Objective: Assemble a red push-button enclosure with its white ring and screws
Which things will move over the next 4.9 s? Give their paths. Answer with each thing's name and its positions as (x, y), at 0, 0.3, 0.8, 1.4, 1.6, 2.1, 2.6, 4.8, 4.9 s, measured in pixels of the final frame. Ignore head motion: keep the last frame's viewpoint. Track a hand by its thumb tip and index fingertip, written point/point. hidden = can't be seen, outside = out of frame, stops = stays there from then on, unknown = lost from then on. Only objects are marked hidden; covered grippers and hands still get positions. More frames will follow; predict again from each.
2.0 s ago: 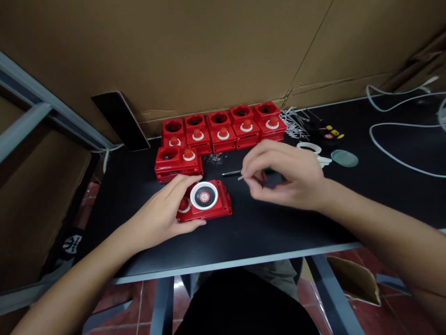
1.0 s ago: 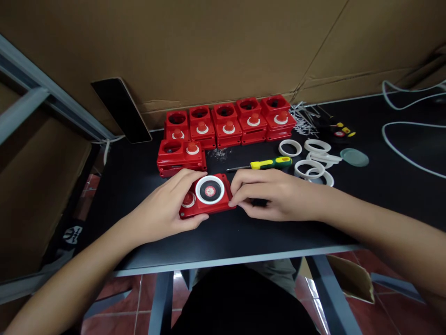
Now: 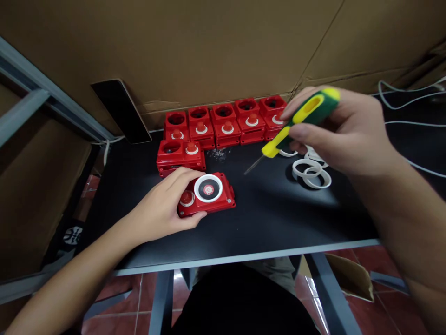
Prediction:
green and yellow screwdriver: (293, 128) (291, 143) (280, 165) (272, 165) (268, 163) (260, 145) (258, 147) (259, 172) (261, 171)
right hand: (279, 138)/(281, 126) (287, 146)/(279, 138) (264, 177)/(266, 160) (253, 183)/(262, 165) (243, 182)/(253, 163) (238, 164)/(249, 154) (238, 173)/(241, 157) (259, 177)/(237, 178) (261, 181)/(241, 182)

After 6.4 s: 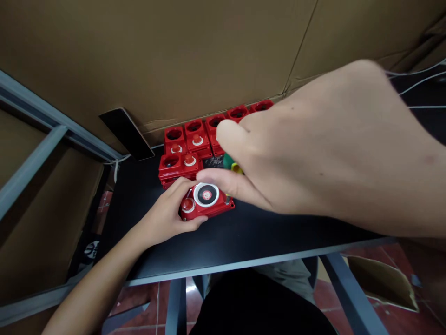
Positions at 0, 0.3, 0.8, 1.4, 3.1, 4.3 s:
green and yellow screwdriver: (232, 165) (222, 186) (216, 184) (214, 168) (208, 176) (213, 176)
long silver screw: (227, 203) (223, 200) (218, 196) (218, 196) (219, 203) (219, 202)
left hand: (206, 215)/(204, 190) (204, 215)/(203, 186) (201, 209)/(198, 183) (202, 208)/(197, 179) (205, 215)/(201, 186) (205, 215)/(201, 184)
right hand: (198, 167)/(251, 162) (225, 175)/(213, 169) (219, 179)/(204, 179) (226, 165)/(203, 173) (240, 169)/(203, 162) (230, 155)/(199, 180)

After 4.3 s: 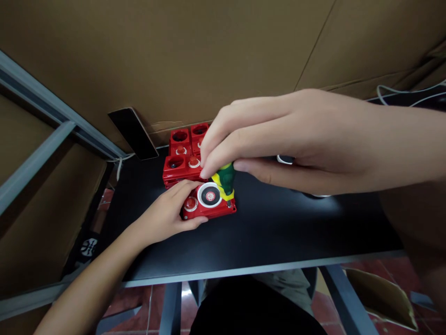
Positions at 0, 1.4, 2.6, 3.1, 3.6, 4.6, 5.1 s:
green and yellow screwdriver: (224, 179) (241, 176) (235, 192) (232, 183) (236, 172) (239, 178) (237, 175)
right hand: (243, 160)/(210, 182) (204, 187)/(207, 170) (253, 190)/(216, 206) (236, 178)/(215, 190) (220, 176)/(211, 168) (247, 182)/(218, 181) (255, 159)/(228, 171)

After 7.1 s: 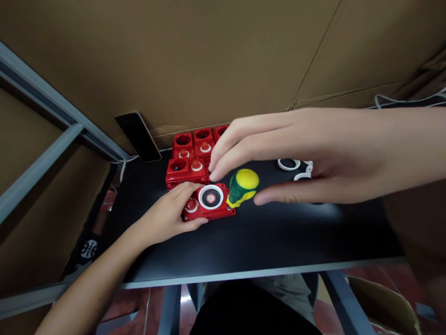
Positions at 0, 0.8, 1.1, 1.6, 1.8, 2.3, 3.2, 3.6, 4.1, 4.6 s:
green and yellow screwdriver: (242, 187) (238, 179) (234, 186) (238, 187) (243, 182) (240, 182) (230, 188) (230, 186) (231, 170) (337, 95)
right hand: (251, 194)/(212, 192) (239, 155)/(216, 179) (236, 178)/(209, 180) (222, 184)/(205, 180) (217, 185)/(203, 181) (204, 184)/(219, 184) (203, 183)/(215, 189) (208, 186)/(217, 192) (212, 175)/(225, 169) (336, 60)/(338, 74)

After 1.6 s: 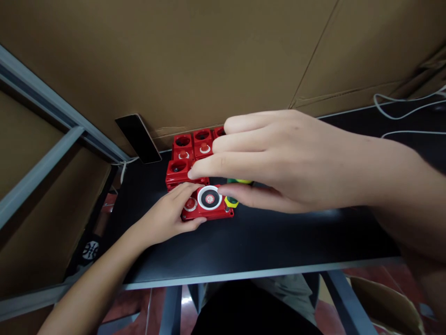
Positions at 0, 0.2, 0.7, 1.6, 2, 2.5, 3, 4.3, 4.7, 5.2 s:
green and yellow screwdriver: (236, 187) (241, 183) (238, 182) (229, 188) (228, 186) (229, 170) (334, 95) (303, 137) (306, 132) (274, 157)
right hand: (219, 185)/(203, 180) (215, 186)/(202, 182) (203, 185)/(218, 185) (201, 184)/(214, 189) (206, 187)/(216, 193) (210, 175)/(223, 170) (332, 60)/(335, 74) (301, 147)/(297, 144) (296, 142)/(300, 138) (272, 164)/(268, 162)

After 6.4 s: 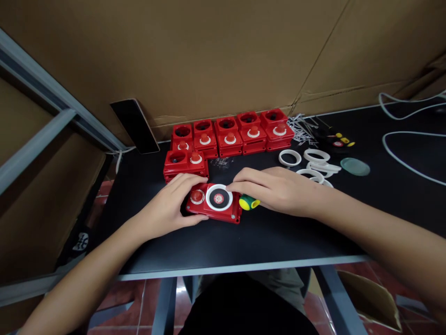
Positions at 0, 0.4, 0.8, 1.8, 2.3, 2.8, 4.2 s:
red enclosure with white ring and black disc: (215, 202) (214, 202) (214, 202) (216, 204) (215, 205) (224, 198) (248, 183)
green and yellow screwdriver: (250, 202) (265, 184) (296, 152) (285, 156) (266, 158) (252, 152) (292, 128)
long silver screw: (233, 217) (233, 217) (233, 217) (233, 217) (233, 217) (233, 217) (277, 191)
long silver screw: (238, 190) (237, 191) (237, 191) (237, 191) (237, 191) (244, 184) (271, 169)
left hand: (207, 215)/(207, 183) (207, 215)/(207, 183) (209, 217)/(207, 183) (210, 218)/(208, 195) (212, 220)/(207, 192) (221, 215)/(222, 186) (240, 195)/(249, 169)
right hand: (248, 188)/(228, 189) (252, 178)/(239, 173) (278, 150)/(276, 151) (267, 155)/(272, 154) (242, 172)/(250, 153) (265, 158)/(267, 157) (294, 130)/(296, 130)

